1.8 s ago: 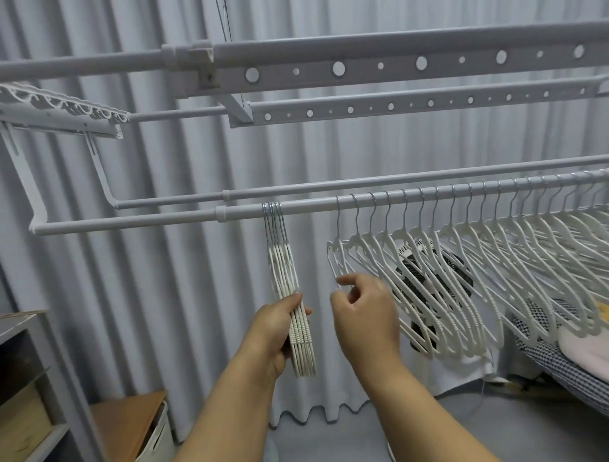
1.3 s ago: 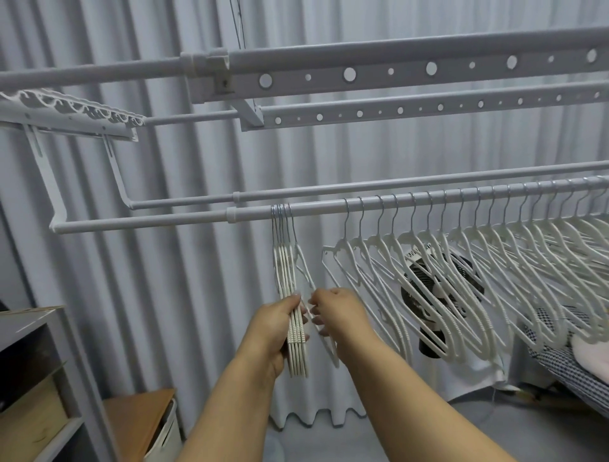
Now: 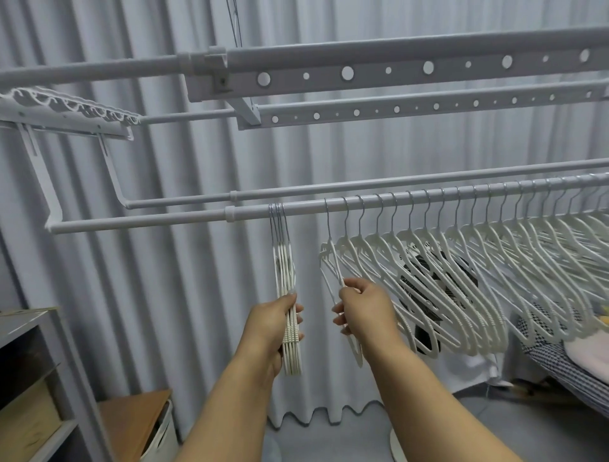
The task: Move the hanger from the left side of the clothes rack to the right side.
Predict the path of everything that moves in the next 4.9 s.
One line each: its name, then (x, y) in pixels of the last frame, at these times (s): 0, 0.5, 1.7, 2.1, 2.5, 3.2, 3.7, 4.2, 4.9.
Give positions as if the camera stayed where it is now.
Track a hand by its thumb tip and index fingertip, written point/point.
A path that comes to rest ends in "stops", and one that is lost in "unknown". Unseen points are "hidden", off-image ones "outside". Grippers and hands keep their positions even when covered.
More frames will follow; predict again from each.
bunch of white hangers: (286, 299) (284, 300) (264, 301) (265, 301) (265, 302) (256, 303) (249, 300) (254, 300) (254, 301)
white plastic hanger: hidden (293, 296) (314, 296) (317, 295) (315, 296) (328, 293) stops
white plastic hanger: hidden hidden hidden hidden hidden (256, 302) (271, 297) (280, 294) (290, 297)
left hand: (295, 292)/(303, 308) (288, 295)/(300, 305) (267, 294)/(276, 310) (268, 293)/(278, 311) (265, 292)/(276, 312) (258, 304)/(271, 316) (248, 303)/(259, 313) (252, 303)/(264, 312) (253, 305)/(264, 313)
right hand: (345, 291)/(345, 278) (303, 289)/(299, 292) (313, 291)/(313, 277) (318, 290)/(318, 277) (315, 286)/(319, 274) (263, 296)/(268, 285) (282, 288)/(287, 270) (293, 288)/(296, 268) (298, 291)/(300, 270)

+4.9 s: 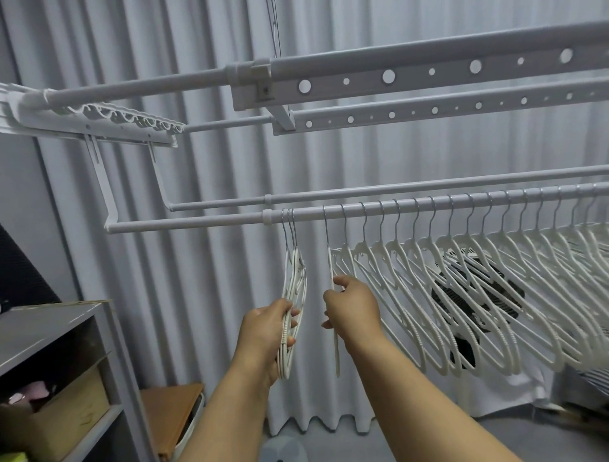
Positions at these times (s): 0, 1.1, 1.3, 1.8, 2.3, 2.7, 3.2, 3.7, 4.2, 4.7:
bunch of white hangers: (291, 303) (301, 301) (301, 301) stops
white plastic hanger: (371, 299) (358, 297) (360, 297) (361, 302) (361, 302) (361, 302) (366, 300) (366, 299) (366, 299) (374, 297)
white plastic hanger: (334, 301) (356, 295) stops
left hand: (290, 307)/(300, 315) (300, 304)/(310, 313) (300, 305)/(311, 314) stops
right hand: (334, 295)/(336, 274) (365, 300)/(358, 296) (370, 299)/(364, 299) (376, 266)/(381, 260) (400, 290)/(387, 286) (363, 265)/(364, 261) (362, 294)/(352, 292) (358, 282)/(352, 285) (384, 298)/(374, 297) (357, 270)/(362, 271)

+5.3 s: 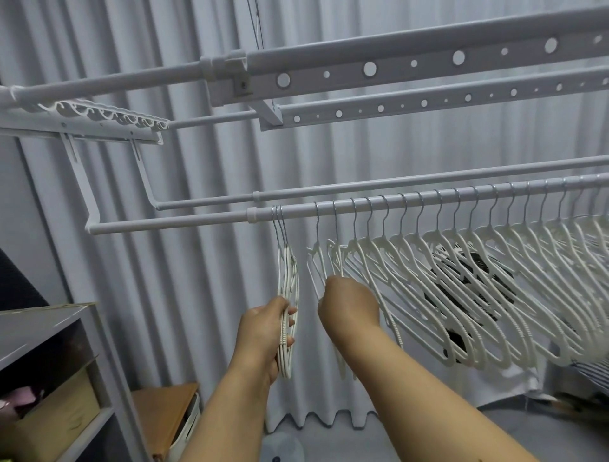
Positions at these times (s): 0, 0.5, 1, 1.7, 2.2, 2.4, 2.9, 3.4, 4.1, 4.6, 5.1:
bunch of white hangers: (287, 301) (288, 302) (285, 302) (282, 303) (283, 303) (284, 302) (282, 303) (278, 303) (272, 303) stops
white plastic hanger: hidden hidden (294, 300) (306, 300) (316, 301) stops
left hand: (287, 305)/(297, 314) (286, 302)/(301, 312) (284, 307)/(294, 319) (278, 306)/(293, 313) (280, 305)/(293, 314) (279, 306)/(294, 313) (280, 304)/(294, 313) (280, 307)/(271, 326) (268, 304)/(283, 311) stops
right hand: (340, 297)/(330, 299) (305, 273)/(310, 272) (285, 295)/(289, 283) (303, 292)/(307, 285) (312, 290)/(313, 277) (316, 292)/(317, 281) (318, 293)/(318, 283) (279, 285)/(289, 280) (298, 296)/(297, 301) stops

